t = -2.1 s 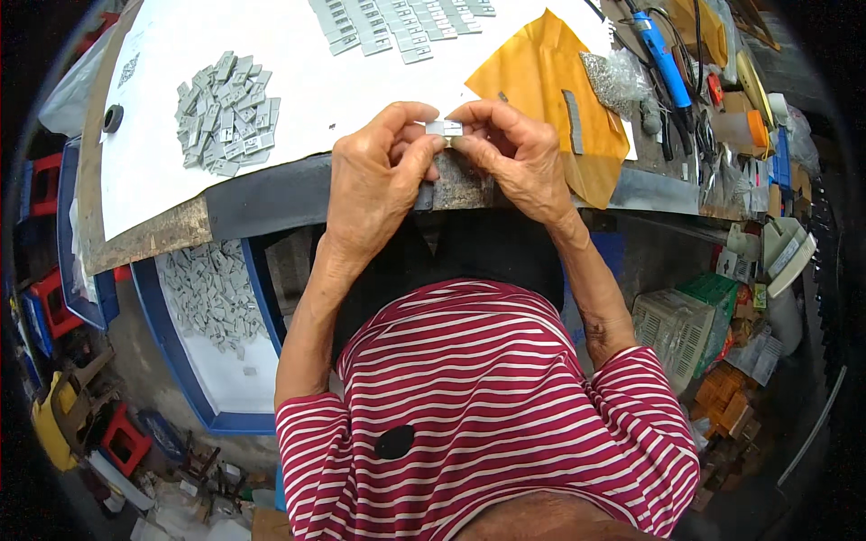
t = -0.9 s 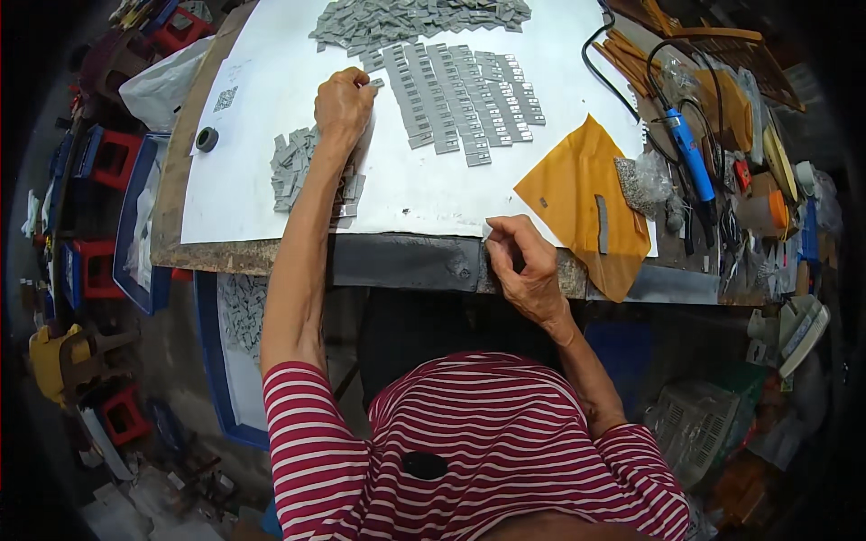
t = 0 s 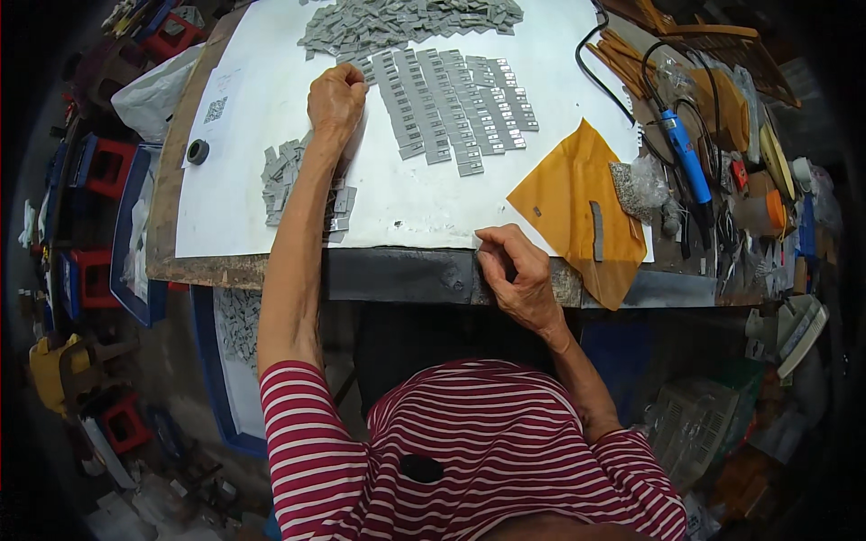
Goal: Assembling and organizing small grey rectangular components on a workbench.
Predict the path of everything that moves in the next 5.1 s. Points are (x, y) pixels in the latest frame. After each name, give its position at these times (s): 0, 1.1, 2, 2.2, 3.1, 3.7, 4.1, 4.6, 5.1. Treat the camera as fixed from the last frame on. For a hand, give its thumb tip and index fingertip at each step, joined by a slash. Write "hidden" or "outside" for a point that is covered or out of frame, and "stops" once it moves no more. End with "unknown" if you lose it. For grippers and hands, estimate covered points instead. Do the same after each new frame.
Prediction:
grey rectangular plastic piece: hidden hidden hidden hidden hidden hidden (393, 181) (468, 230) (481, 241)
small metal clip: (537, 211) (536, 205) (507, 218) (504, 219) (489, 231) (496, 242) (499, 242) stops
left hand: (360, 86)/(360, 83) (386, 194)/(391, 184) (494, 221)/(504, 218) (495, 222)/(505, 218) (421, 211)/(429, 201) (333, 181)/(334, 174) (386, 187)/(399, 175) (460, 218)/(479, 208) (477, 231)/(487, 216)
right hand: (487, 255)/(486, 238) (546, 213)/(549, 209) (520, 225)/(523, 222) (515, 225)/(521, 219) (500, 233)/(501, 231) (503, 246)/(503, 246) (506, 244)/(503, 242) (512, 242)/(507, 239) (513, 245)/(510, 241)

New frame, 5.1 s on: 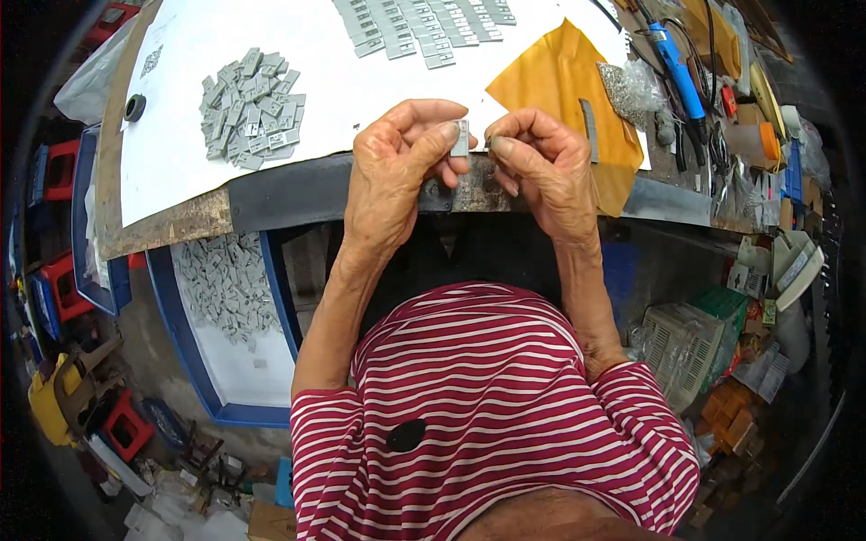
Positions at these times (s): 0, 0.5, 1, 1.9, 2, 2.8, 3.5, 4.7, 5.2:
grey rectangular plastic piece: (460, 138) (468, 138) (474, 136) (483, 152) (483, 151) (490, 153) (488, 159) (474, 158) (471, 160)
small metal clip: (487, 143) (483, 149) (494, 143) (493, 142) (492, 142) (498, 144) (511, 155) (480, 151) (475, 151)
left hand: (454, 125)/(464, 110) (453, 131)/(454, 120) (457, 131)/(464, 123) (476, 147)/(483, 139) (478, 146)/(483, 138) (481, 147)/(485, 143) (479, 154)/(482, 145) (461, 154)/(467, 154) (460, 156)/(465, 156)
right hand: (499, 140)/(494, 137) (495, 148)/(488, 145) (507, 143)/(499, 137) (513, 145)/(501, 139) (512, 144)/(500, 138) (518, 140)/(504, 137) (530, 152)/(518, 141) (489, 154)/(488, 143) (484, 153)/(479, 145)

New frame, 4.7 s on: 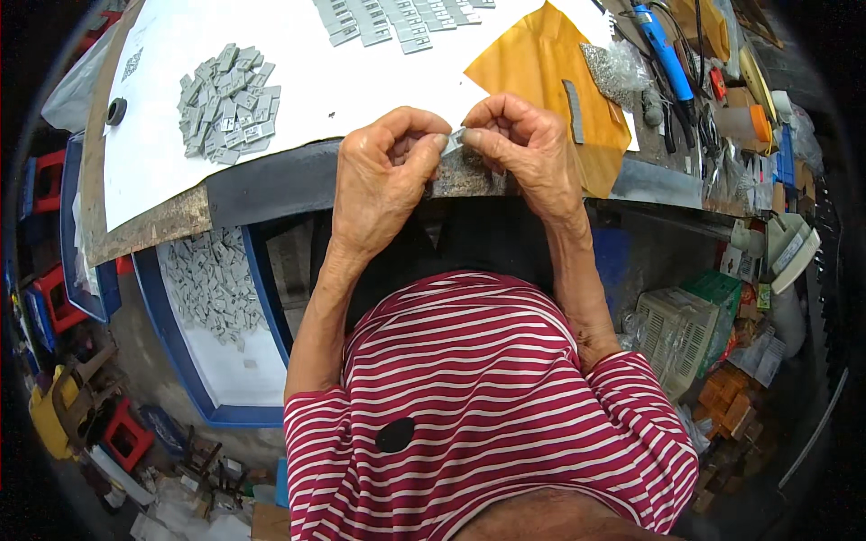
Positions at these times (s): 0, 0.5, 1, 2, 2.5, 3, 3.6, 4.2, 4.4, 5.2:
left hand: (439, 138)/(446, 137) (439, 139)/(445, 140) (440, 142)/(445, 143) (443, 141)/(448, 142) (453, 147)/(447, 126) stops

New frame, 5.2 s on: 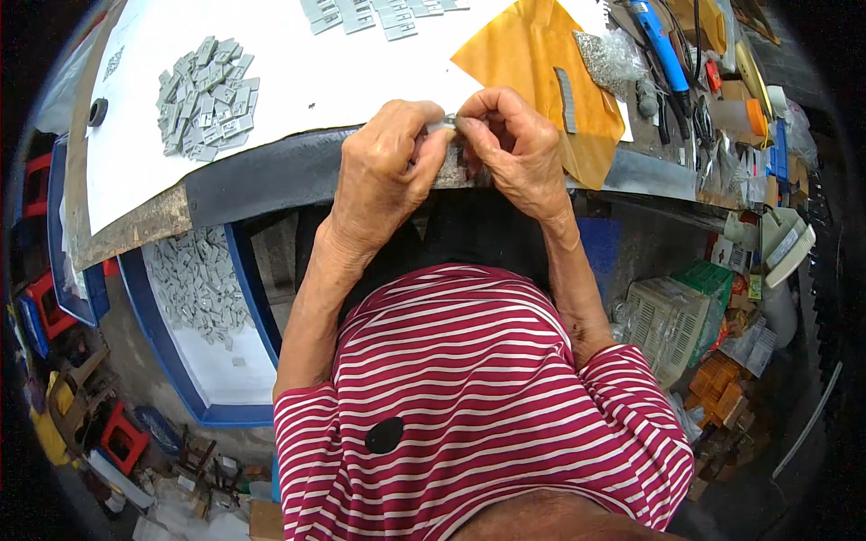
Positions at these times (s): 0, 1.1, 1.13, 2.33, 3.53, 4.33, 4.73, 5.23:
left hand: (442, 135)/(439, 117) (444, 133)/(441, 117) (446, 133)/(443, 117) (443, 124)/(443, 115) stops
right hand: (463, 126)/(468, 116) (462, 114)/(457, 110) (463, 114)/(459, 111) (452, 111)/(457, 113) (459, 113)/(456, 105) (454, 110)/(451, 101) (452, 109)/(447, 102) (447, 108)/(446, 106)

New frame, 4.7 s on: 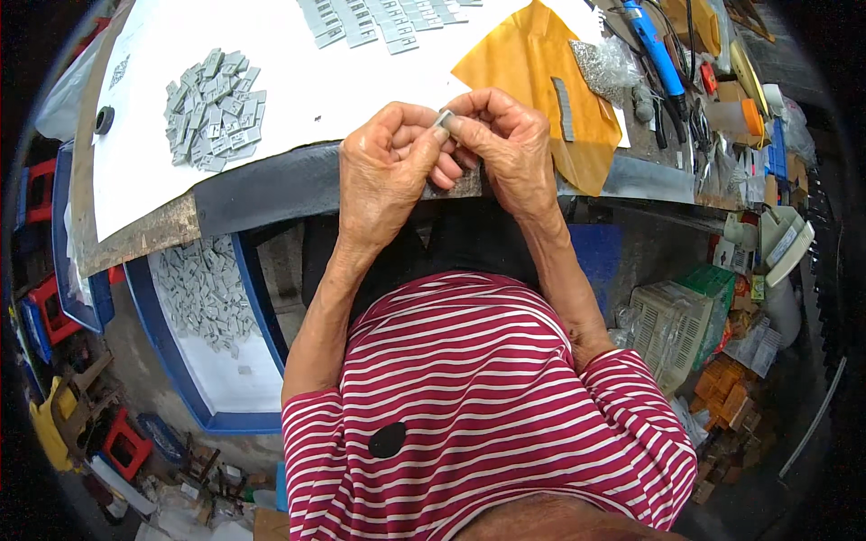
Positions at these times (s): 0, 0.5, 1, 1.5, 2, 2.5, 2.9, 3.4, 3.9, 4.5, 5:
left hand: (443, 129)/(445, 125) (443, 131)/(445, 127) (438, 127)/(442, 120) (434, 120)/(443, 121) (427, 122)/(439, 122) (425, 122)/(438, 124) (429, 123)/(441, 125) (434, 128)/(447, 125) (440, 134)/(450, 124) stops
right hand: (454, 121)/(449, 114) (449, 120)/(448, 117) (458, 114)/(445, 114) (461, 113)/(446, 106) (459, 127)/(447, 116) (458, 128)/(447, 117) (457, 129)/(450, 115) (459, 127)/(453, 118) (467, 126)/(465, 118) (473, 128)/(472, 120) (471, 124)/(467, 108)

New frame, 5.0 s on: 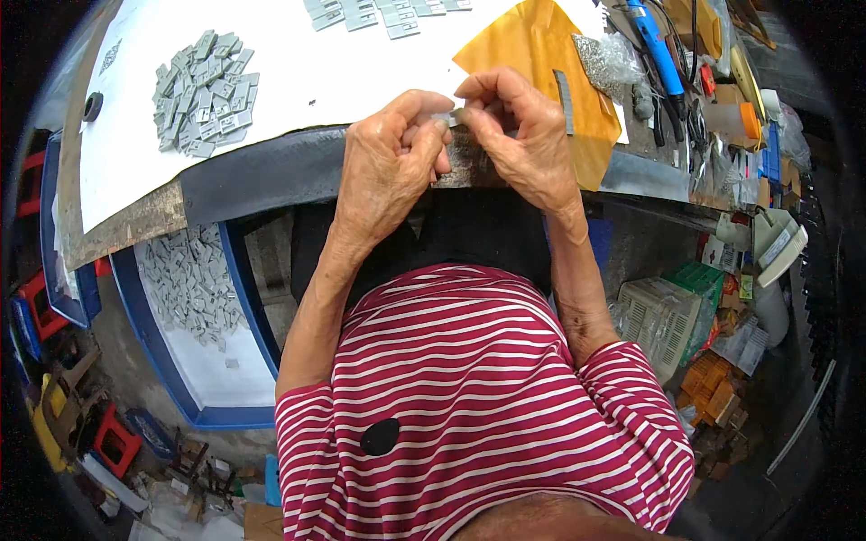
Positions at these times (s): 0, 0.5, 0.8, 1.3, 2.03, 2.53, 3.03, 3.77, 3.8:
left hand: (437, 124)/(452, 111) (442, 123)/(449, 102) (444, 123)/(448, 102) (440, 122)/(449, 102) (440, 123)/(444, 99) (435, 123)/(435, 98) (437, 117)/(439, 108) stops
right hand: (471, 112)/(468, 96) (467, 111)/(469, 93) (467, 111)/(469, 96) (465, 113)/(468, 98) (466, 124)/(460, 110) (467, 116)/(456, 117) (466, 114)/(453, 110) stops

